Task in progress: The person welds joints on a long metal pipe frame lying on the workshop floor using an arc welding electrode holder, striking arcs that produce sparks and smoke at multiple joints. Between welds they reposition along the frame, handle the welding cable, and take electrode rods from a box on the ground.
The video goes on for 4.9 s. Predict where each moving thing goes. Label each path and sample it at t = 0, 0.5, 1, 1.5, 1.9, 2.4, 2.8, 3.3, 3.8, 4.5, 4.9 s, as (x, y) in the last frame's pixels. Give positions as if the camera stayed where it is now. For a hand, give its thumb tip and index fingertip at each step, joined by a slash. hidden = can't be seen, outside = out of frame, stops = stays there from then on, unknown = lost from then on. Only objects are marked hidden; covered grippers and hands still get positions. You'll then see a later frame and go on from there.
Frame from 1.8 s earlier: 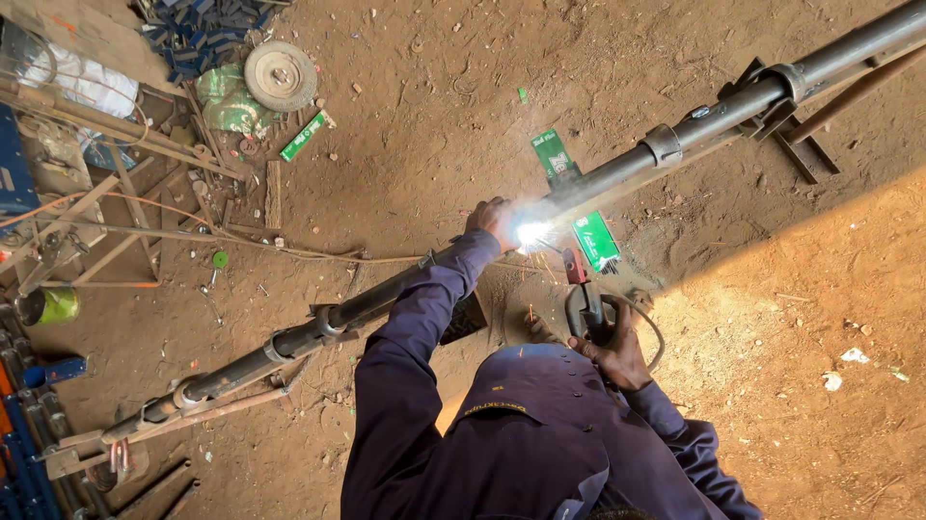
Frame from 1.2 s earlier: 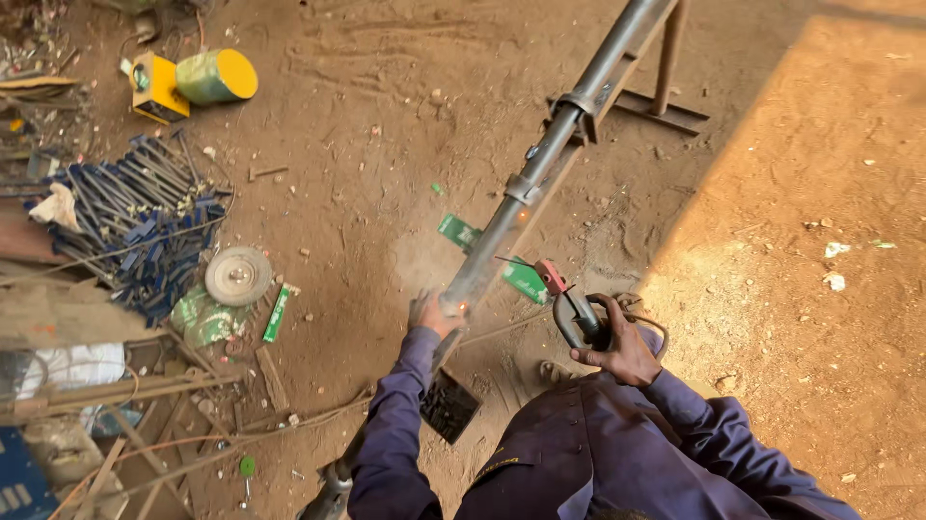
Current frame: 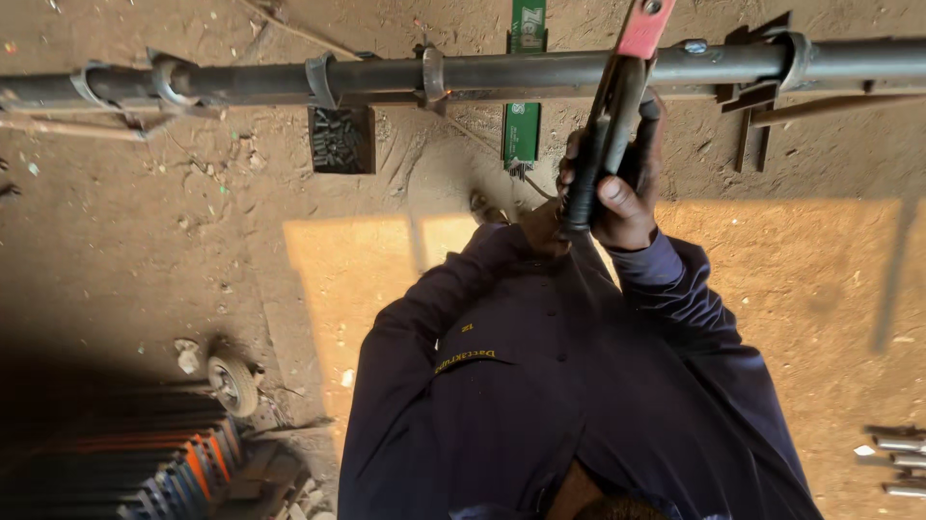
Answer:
red and black electrode holder: (618, 101) (602, 21) (561, 24) (549, 23) (539, 38) (533, 35) (534, 34) (533, 31) (553, 41) (501, 156) (491, 153)
welding cable: (547, 198) (562, 200) (581, 217) (583, 220) (574, 225) (572, 215) (574, 215) (571, 214) (514, 220) (445, 263) (446, 269)
left hand: (575, 238)/(591, 215) (524, 218)/(513, 209) (533, 254)/(517, 232) (540, 255)/(526, 235) (539, 255)/(522, 234) (540, 247)/(521, 225) (544, 245)/(522, 225) (537, 241)/(520, 219) (482, 240)/(470, 217) (424, 264)/(421, 250) (420, 275)/(418, 258)
right hand: (604, 189)/(639, 96) (614, 88)/(623, 10) (582, 61)/(572, 12) (569, 54)/(560, 21) (565, 70)/(557, 32) (553, 67)/(545, 35) (557, 60)/(551, 36) (555, 60)/(547, 35) (552, 116)/(577, 32) (484, 210)/(528, 152) (471, 207)/(518, 149)

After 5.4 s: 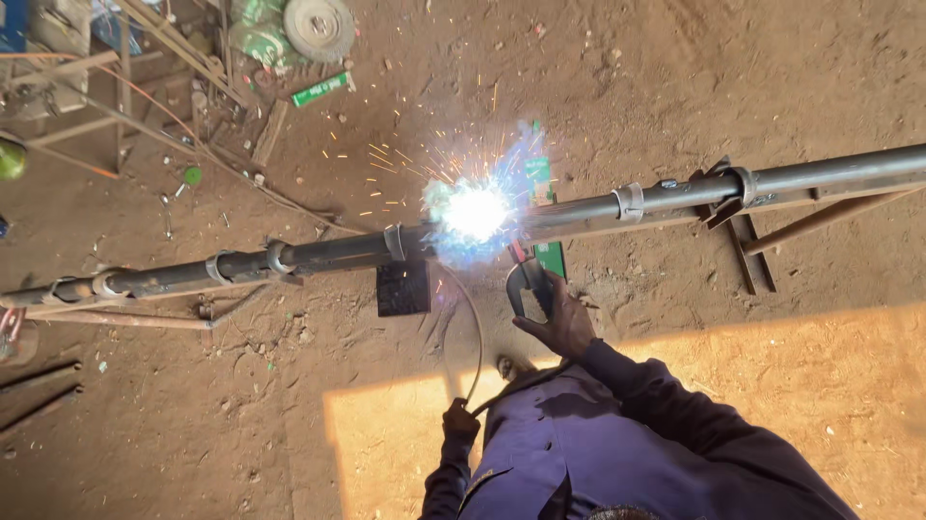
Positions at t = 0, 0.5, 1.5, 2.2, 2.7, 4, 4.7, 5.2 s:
red and black electrode holder: (530, 277) (526, 273) (523, 272) (617, 278) (600, 298) (500, 251) (517, 246) (526, 254)
welding cable: (495, 399) (497, 398) (504, 399) (540, 392) (473, 352) (412, 295) (404, 299) (405, 303)
left hand: (472, 411)/(466, 393) (473, 411)/(469, 395) (473, 407)/(474, 395) (514, 397)/(502, 366) (405, 271)/(389, 229) (398, 276)/(391, 276) (413, 230)/(410, 226) (416, 231)/(419, 227)
right hand: (515, 323)/(547, 269) (515, 322)/(542, 267) (513, 317)/(544, 265) (630, 314)/(621, 283) (591, 328)/(614, 296) (487, 299)/(517, 251) (503, 296)/(536, 249) (508, 299)/(542, 257)

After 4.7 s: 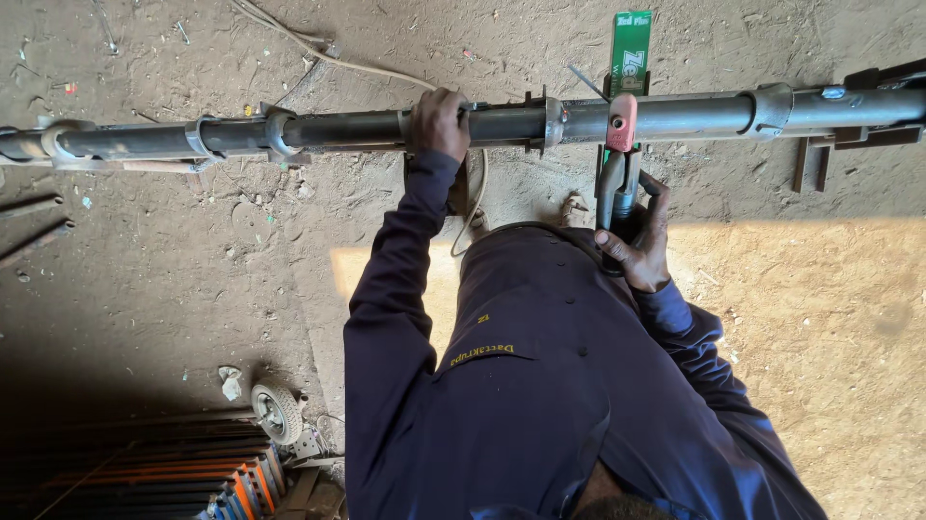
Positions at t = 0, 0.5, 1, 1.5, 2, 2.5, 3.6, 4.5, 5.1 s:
red and black electrode holder: (619, 170) (627, 180) (619, 177) (611, 171) (617, 168) (627, 166) (602, 176) (581, 170) (557, 160)
welding cable: (469, 220) (468, 222) (464, 222) (465, 224) (475, 226) (514, 224) (477, 240) (456, 236) (463, 232)
left hand: (466, 111)/(464, 106) (468, 110)/(473, 106) (472, 111)/(474, 107) (472, 108)/(472, 102) (470, 110)/(474, 102) (466, 103)/(465, 93) (437, 106)/(432, 86) (400, 132)/(374, 122) (395, 134)/(374, 124)
right hand: (594, 234)/(640, 175) (598, 238)/(644, 184) (594, 237)/(640, 179) (592, 235)/(635, 174) (601, 231)/(640, 172) (614, 226)/(652, 167) (585, 236)/(628, 172) (577, 229)/(603, 158) (560, 223)/(580, 146)

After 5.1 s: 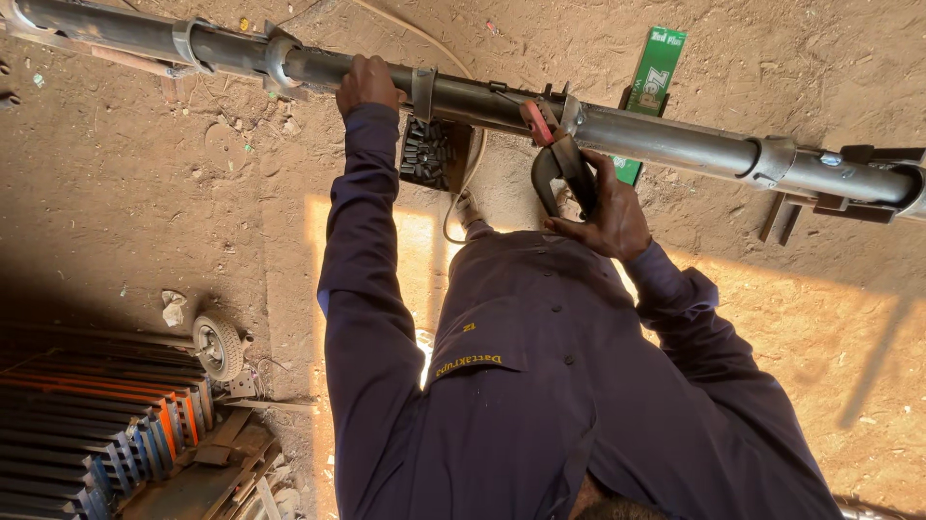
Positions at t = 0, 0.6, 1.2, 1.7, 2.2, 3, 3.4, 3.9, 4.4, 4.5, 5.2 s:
red and black electrode holder: (558, 160) (549, 149) (556, 142) (555, 145) (560, 153) (550, 153) (547, 156) (538, 147) stops
welding cable: (451, 209) (477, 224) (511, 224) (489, 227) (461, 222) (472, 230) (478, 233) (498, 228) stops
left hand: (401, 92)/(381, 76) (384, 58)/(372, 58) (401, 92)/(375, 55) (452, 129)/(445, 80) (429, 145)/(449, 107) (479, 128)/(523, 103) (473, 127)/(508, 107) (464, 122)/(508, 99) (467, 125)/(508, 104) (466, 123)/(505, 103) (466, 117)/(504, 99)
right hand: (547, 223)/(584, 151) (538, 210)/(576, 139) (532, 206)/(568, 134) (547, 204)/(585, 138) (549, 212)/(583, 141) (539, 208)/(572, 138) (530, 205)/(565, 132) stops

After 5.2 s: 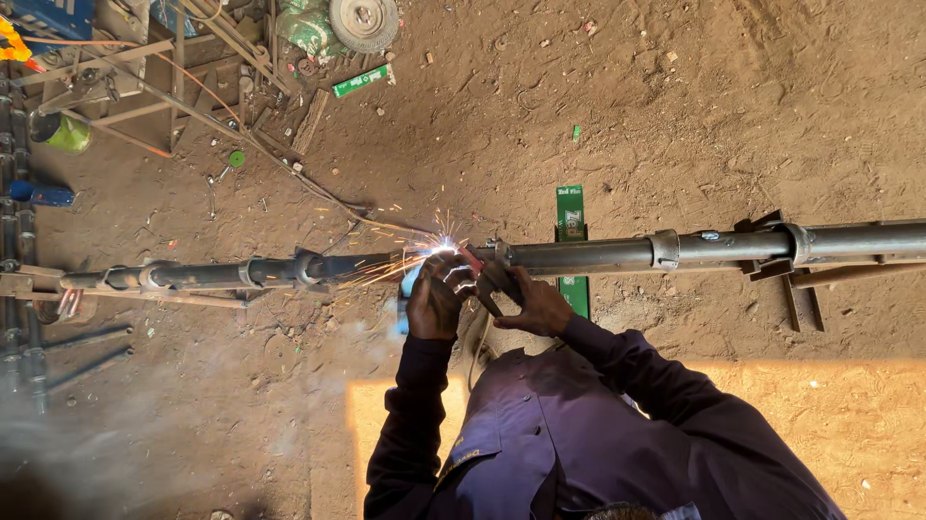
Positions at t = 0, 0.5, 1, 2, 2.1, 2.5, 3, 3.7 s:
red and black electrode holder: (491, 280) (492, 277) (490, 276) (533, 298) (535, 298) (558, 305) (539, 332) (512, 342)
welding cable: (475, 357) (477, 356) (478, 356) (463, 338) (463, 334) (492, 324) (479, 314) (440, 317)
left hand: (420, 271)/(446, 254) (421, 272)/(444, 255) (421, 276)/(443, 259) (412, 302)/(408, 294) (421, 302)/(416, 293) (456, 328)/(446, 319) (409, 305)/(388, 276) (452, 285)/(444, 246)
right hand: (495, 324)/(509, 267) (495, 324)/(511, 268) (495, 319)/(508, 266) (537, 346)/(549, 285) (540, 346)/(552, 286) (561, 352)/(571, 289) (542, 379)/(552, 315) (506, 392)/(531, 334)

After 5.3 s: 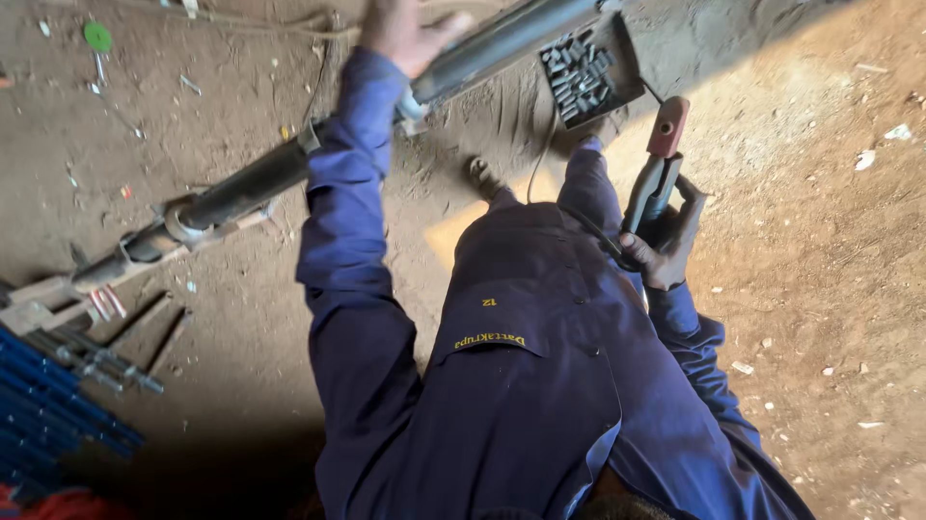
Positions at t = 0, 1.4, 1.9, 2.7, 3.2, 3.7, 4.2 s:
red and black electrode holder: (654, 181) (488, 178) (479, 176) (466, 174) (461, 175) stops
welding cable: (579, 220) (554, 164) stops
left hand: (444, 37)/outside (402, 119)/(384, 61) (400, 122)/(385, 70) (397, 120)/(385, 71) (401, 121)/(386, 71) (393, 119)/(383, 70) (391, 116)/(381, 70)
right hand: (618, 238)/(674, 179) (478, 231)/(508, 172) (468, 229)/(496, 170) (456, 228)/(487, 167) (452, 228)/(483, 168) stops

